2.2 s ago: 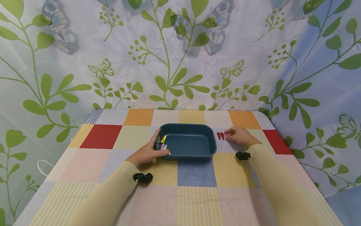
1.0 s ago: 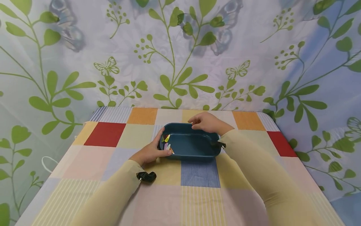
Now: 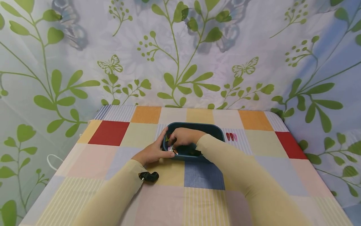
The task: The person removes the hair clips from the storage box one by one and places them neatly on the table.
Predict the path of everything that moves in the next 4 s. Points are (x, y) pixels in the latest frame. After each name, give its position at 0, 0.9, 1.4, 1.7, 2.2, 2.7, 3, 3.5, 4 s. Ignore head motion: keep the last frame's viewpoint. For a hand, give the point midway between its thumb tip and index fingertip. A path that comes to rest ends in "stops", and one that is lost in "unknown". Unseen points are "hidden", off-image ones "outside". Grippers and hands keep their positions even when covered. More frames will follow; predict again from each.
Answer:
white hair clip: (171, 149) (172, 147) (173, 143) (174, 141) (183, 128) (205, 120) (214, 120) (228, 122) (238, 126)
right hand: (173, 148) (174, 148) (176, 146) (176, 142) (183, 129) (206, 119) (215, 118) (229, 120) (239, 125)

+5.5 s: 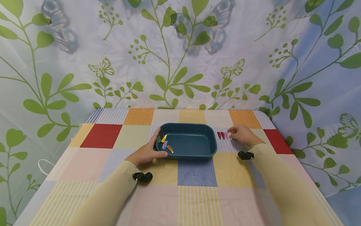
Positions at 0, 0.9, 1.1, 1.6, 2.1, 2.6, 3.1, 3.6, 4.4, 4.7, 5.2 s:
right hand: (232, 135) (232, 136) (233, 135) (233, 136) (233, 136) (233, 136) (233, 136) (233, 135) (203, 122) (189, 126) (176, 135)

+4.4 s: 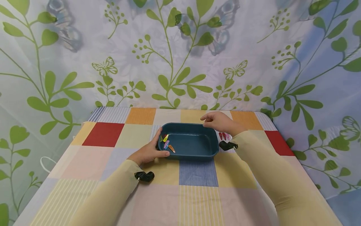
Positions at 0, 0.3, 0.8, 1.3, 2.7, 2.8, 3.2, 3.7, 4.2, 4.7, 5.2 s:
orange hair clip: (172, 148) (172, 148) (172, 148) (172, 148) (173, 143) (173, 143) (173, 142) (175, 139) (182, 131) (203, 121) (225, 123)
right hand: (205, 123) (191, 126) (178, 135) (174, 142) (175, 145) (175, 145) (176, 144) (177, 142) (183, 133) (205, 122) (227, 124)

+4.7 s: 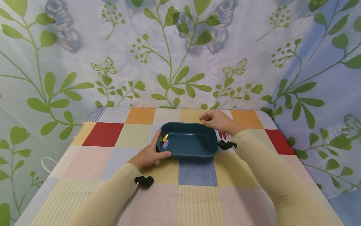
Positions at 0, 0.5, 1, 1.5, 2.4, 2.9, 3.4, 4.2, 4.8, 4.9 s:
orange hair clip: (202, 121) (225, 123) (235, 129) (235, 132) (234, 134) stops
right hand: (205, 122) (226, 124) (236, 129) (238, 134) stops

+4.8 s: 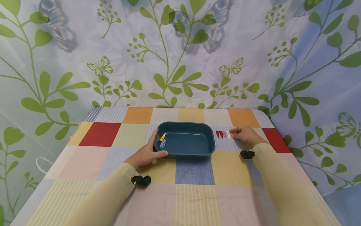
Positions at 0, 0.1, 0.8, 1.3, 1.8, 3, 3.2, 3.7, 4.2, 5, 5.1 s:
right hand: (234, 134) (234, 134) (234, 134) (234, 134) (219, 121) (172, 152) (170, 152) (167, 144) stops

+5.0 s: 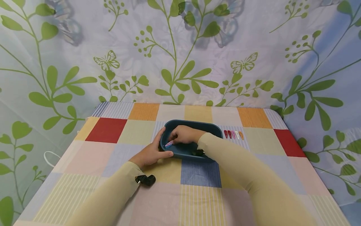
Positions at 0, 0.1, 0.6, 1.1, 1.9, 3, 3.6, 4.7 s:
lilac hair clip: (170, 143) (170, 143) (170, 143) (170, 143) (170, 143) (176, 145) stops

